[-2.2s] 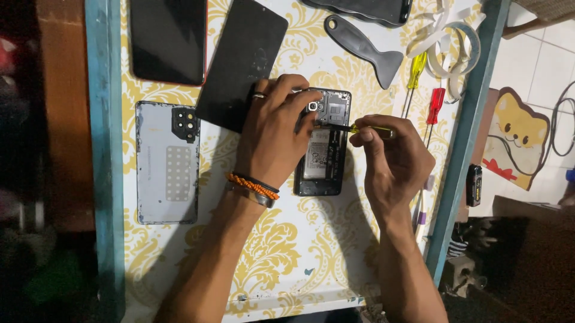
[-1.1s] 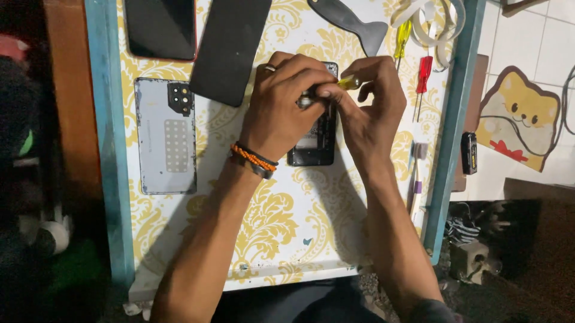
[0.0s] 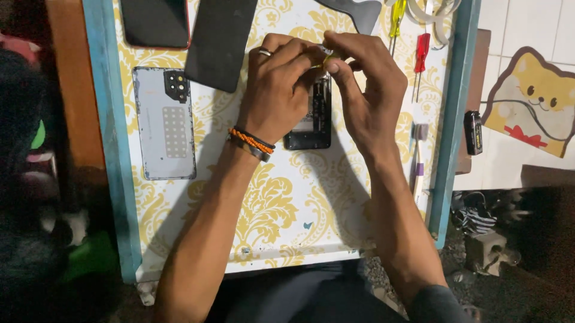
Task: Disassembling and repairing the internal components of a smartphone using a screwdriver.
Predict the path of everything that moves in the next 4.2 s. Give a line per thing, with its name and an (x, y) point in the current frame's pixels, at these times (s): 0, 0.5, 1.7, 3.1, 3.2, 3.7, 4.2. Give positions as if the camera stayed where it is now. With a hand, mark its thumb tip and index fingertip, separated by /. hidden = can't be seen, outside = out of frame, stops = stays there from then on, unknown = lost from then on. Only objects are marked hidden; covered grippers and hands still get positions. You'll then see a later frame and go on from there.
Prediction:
yellow screwdriver with black shaft: (327, 59) (331, 58) (339, 58) (335, 59) (329, 61) (327, 59) (325, 63)
left hand: (309, 74)/(324, 61) (307, 65)/(327, 59) (330, 64)/(321, 67) (316, 65)/(320, 49) (297, 74)/(318, 48) (278, 84)/(307, 61) (289, 84)/(304, 64)
right hand: (328, 61)/(331, 36) (335, 61)/(335, 34) (322, 59)/(344, 54) (337, 60)/(331, 45) (333, 62)/(327, 47) (320, 58)/(333, 56) (320, 65)/(324, 50)

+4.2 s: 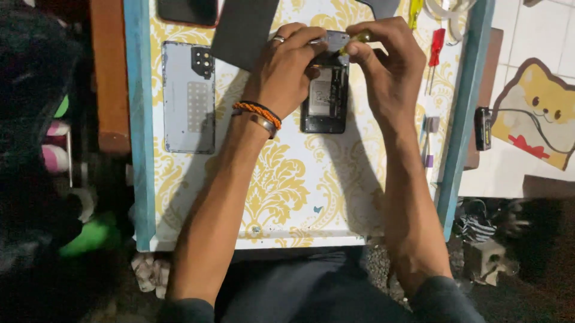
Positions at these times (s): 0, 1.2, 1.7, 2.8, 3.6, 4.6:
opened black smartphone body: (327, 83) (329, 83) (330, 83) (352, 90) stops
yellow screwdriver with black shaft: (353, 43) (451, 135) (443, 131) (464, 217) (481, 240) (419, 171)
left hand: (310, 69)/(327, 51) (315, 72)/(327, 45) (313, 70)/(327, 45) (417, 208)/(416, 191) (421, 226)/(425, 218) (319, 152)/(326, 134)
right hand: (348, 44)/(352, 30) (475, 140)/(473, 131) (465, 134)/(462, 127) (517, 251)/(513, 226) (530, 266)/(517, 240) (440, 176)/(448, 163)

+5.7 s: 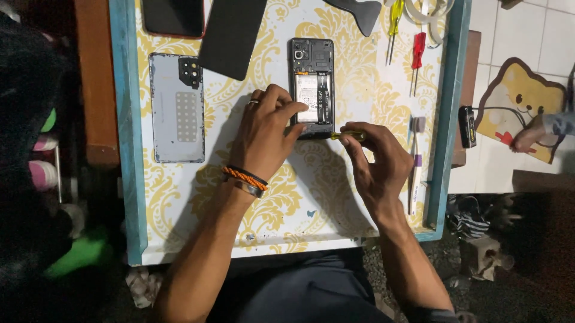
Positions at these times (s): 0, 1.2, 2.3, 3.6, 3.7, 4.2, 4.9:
opened black smartphone body: (312, 89) (319, 91) (328, 90) (327, 89) (325, 92) (323, 93) (312, 99)
yellow screwdriver with black shaft: (343, 135) (332, 127) (338, 133) (338, 132) (330, 135) (329, 136) (323, 138)
left hand: (301, 127)/(304, 112) (315, 134)/(316, 130) (325, 135)/(323, 130) (333, 134)/(334, 131) (336, 139)/(331, 129) (332, 139)/(345, 126) (332, 139)/(347, 124)
right hand: (343, 133)/(350, 126) (340, 127)/(334, 103) (321, 139)/(329, 112) (330, 137)/(333, 123) (325, 141)/(330, 125) (545, 255)/(527, 230) (461, 172)/(456, 161)

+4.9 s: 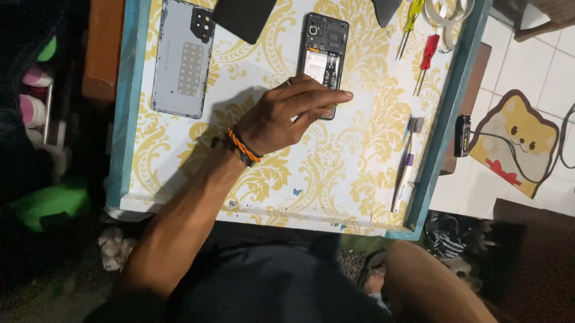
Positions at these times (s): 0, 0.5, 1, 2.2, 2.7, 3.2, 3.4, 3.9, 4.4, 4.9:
yellow screwdriver with black shaft: (325, 109) hidden hidden (339, 112) stops
left hand: (334, 113)/(351, 98) (332, 112)/(353, 103) (315, 97)/(351, 95) (302, 119)/(316, 105) (308, 118)/(315, 108) stops

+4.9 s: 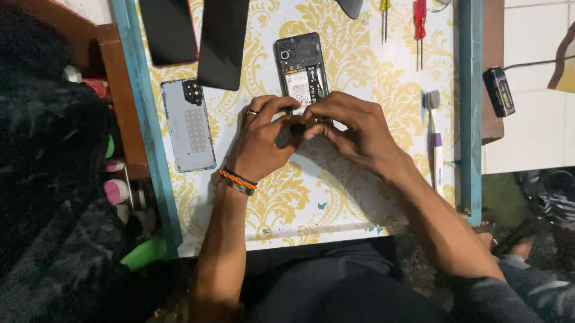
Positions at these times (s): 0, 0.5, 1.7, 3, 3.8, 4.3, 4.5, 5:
opened black smartphone body: (303, 80) (312, 77) (312, 87) (324, 90) (350, 67) (344, 74) (335, 77) (335, 75)
yellow screwdriver with black shaft: (313, 121) hidden (379, 78) hidden (380, 109) stops
left hand: (302, 134)/(304, 124) (301, 135)/(303, 127) (324, 124)/(303, 101) (296, 124)/(292, 101) (202, 144)/(181, 127) (209, 154)/(189, 140) (212, 154)/(189, 141) (246, 186)/(241, 178)
right hand: (301, 130)/(300, 115) (311, 123)/(314, 103) (369, 81)/(380, 66) (336, 91)/(336, 80) (364, 75)/(362, 73) (359, 79)/(353, 73) (352, 80)/(346, 74) (350, 77)/(345, 69)

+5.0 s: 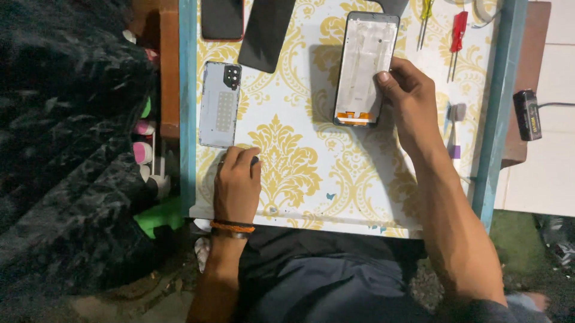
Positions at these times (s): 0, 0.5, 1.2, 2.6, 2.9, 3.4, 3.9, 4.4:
opened black smartphone body: (365, 69) (364, 70) (361, 73) (358, 88) (354, 89) (370, 87) (371, 84) (361, 88)
phone back cover, grey inside and dark outside: (220, 104) (220, 104) (207, 93) (356, 86) (354, 87) (370, 86) (371, 82) (361, 87)
small black phone component: (255, 161) (269, 173) (268, 174) (268, 174) (268, 174) hidden hidden hidden
left hand: (261, 161)/(259, 152) (267, 172)/(270, 169) (210, 120)/(204, 103) (372, 125)/(333, 78) (367, 125)/(326, 78) (344, 77)/(343, 64) (349, 78)/(350, 66) (338, 72)/(338, 64)
right hand: (378, 73)/(375, 65) (373, 73)/(371, 64) (372, 73)/(369, 64) (379, 77)/(343, 68) (372, 64)/(349, 51) (372, 77)/(377, 44) (378, 73)/(392, 44) (377, 72)/(377, 50)

